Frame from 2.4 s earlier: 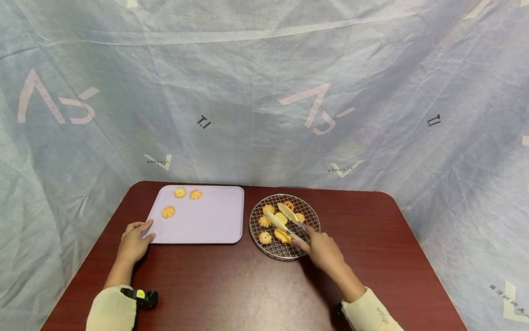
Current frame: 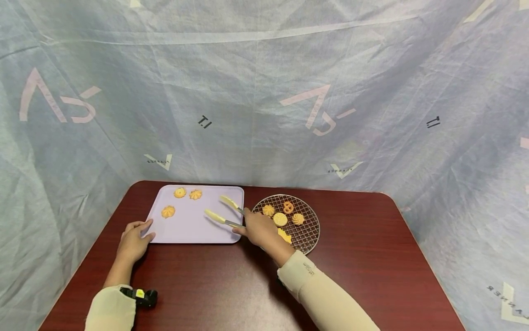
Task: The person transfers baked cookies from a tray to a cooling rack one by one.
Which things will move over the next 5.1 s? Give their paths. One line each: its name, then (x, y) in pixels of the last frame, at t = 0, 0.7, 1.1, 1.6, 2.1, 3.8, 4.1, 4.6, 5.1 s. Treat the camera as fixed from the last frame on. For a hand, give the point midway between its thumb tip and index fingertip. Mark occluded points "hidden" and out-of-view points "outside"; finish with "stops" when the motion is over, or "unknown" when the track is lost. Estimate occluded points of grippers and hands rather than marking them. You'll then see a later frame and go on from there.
yellow-tipped metal tongs: (230, 214) (218, 209) (211, 205) (207, 201) (208, 202) (221, 208) (225, 209) (233, 210) (241, 211)
golden flower-shaped cookie: (196, 195) (196, 195) (196, 195) (196, 195) (198, 194) (208, 198) (212, 199) (218, 200) (226, 200)
right hand: (239, 221) (227, 213) (220, 208) (216, 205) (218, 209) (230, 213) (234, 213) (242, 214) (249, 215)

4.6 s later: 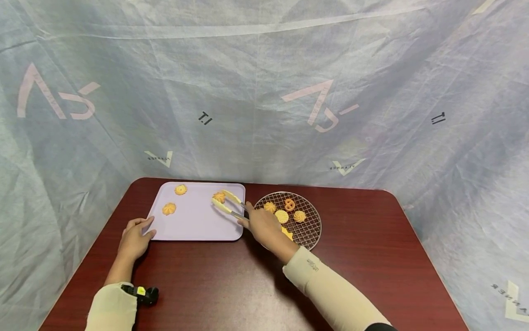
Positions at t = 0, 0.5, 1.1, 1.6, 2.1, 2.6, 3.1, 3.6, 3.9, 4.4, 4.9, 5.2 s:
yellow-tipped metal tongs: (234, 208) (242, 209) (257, 211) (269, 211) (286, 209) (292, 209) (291, 209) (290, 209) (288, 209) (279, 209) (270, 212) (262, 214)
golden flower-shaped cookie: (219, 198) (227, 198) (241, 199) (254, 199) (271, 196) (278, 198) stops
right hand: (243, 212) (250, 213) (266, 217) (279, 218) (295, 215) (302, 215) (302, 215) (302, 216) (299, 215) (289, 216) (279, 216) (270, 219)

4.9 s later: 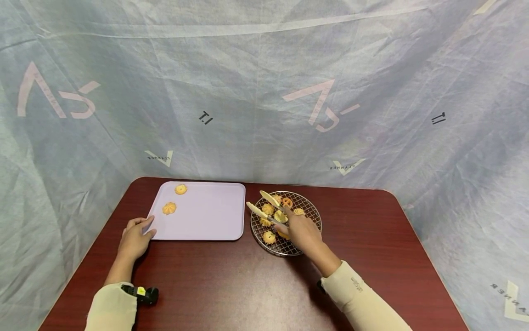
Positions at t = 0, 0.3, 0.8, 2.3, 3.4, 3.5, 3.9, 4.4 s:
yellow-tipped metal tongs: (270, 211) (263, 213) (246, 217) (202, 220) (181, 215) (181, 215) (181, 215) (188, 215)
right hand: (280, 216) (271, 219) (255, 223) (214, 230) (193, 221) (193, 222) (194, 225) (199, 225)

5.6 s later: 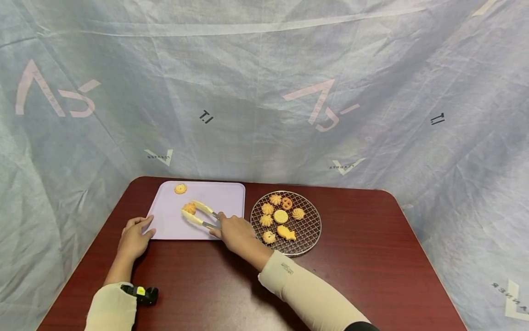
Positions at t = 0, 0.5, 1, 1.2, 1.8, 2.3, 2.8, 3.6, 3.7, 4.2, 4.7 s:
yellow-tipped metal tongs: (204, 217) (213, 218) (221, 218) (225, 219) (238, 222) (256, 224) (279, 227) (317, 237) stops
golden swirl cookie: (190, 209) (198, 208) (206, 209) (209, 210) (221, 211) (239, 212) (264, 213) (300, 221) (304, 222) stops
right hand: (215, 224) (224, 226) (232, 226) (236, 228) (249, 232) (267, 233) (291, 237) (329, 247) (332, 248) stops

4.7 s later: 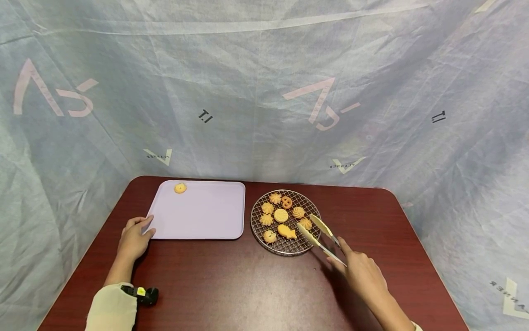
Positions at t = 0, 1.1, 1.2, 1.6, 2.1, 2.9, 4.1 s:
yellow-tipped metal tongs: (321, 239) (293, 231) (289, 230) (274, 226) (254, 223) (229, 215) (201, 203)
right hand: (334, 249) (303, 239) (299, 238) (284, 234) (264, 230) (237, 222) (212, 210)

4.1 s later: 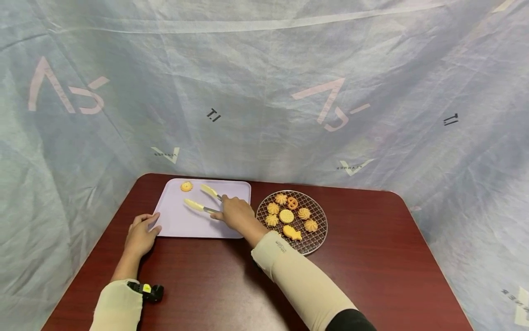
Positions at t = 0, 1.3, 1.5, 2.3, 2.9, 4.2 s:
yellow-tipped metal tongs: (207, 202) (195, 192) (196, 192) (200, 191) (208, 194) (234, 206)
pale yellow round cookie: (187, 187) (187, 186) (187, 186) (190, 185) (196, 186) (220, 196)
right hand: (217, 209) (207, 200) (207, 200) (211, 201) (219, 202) (247, 215)

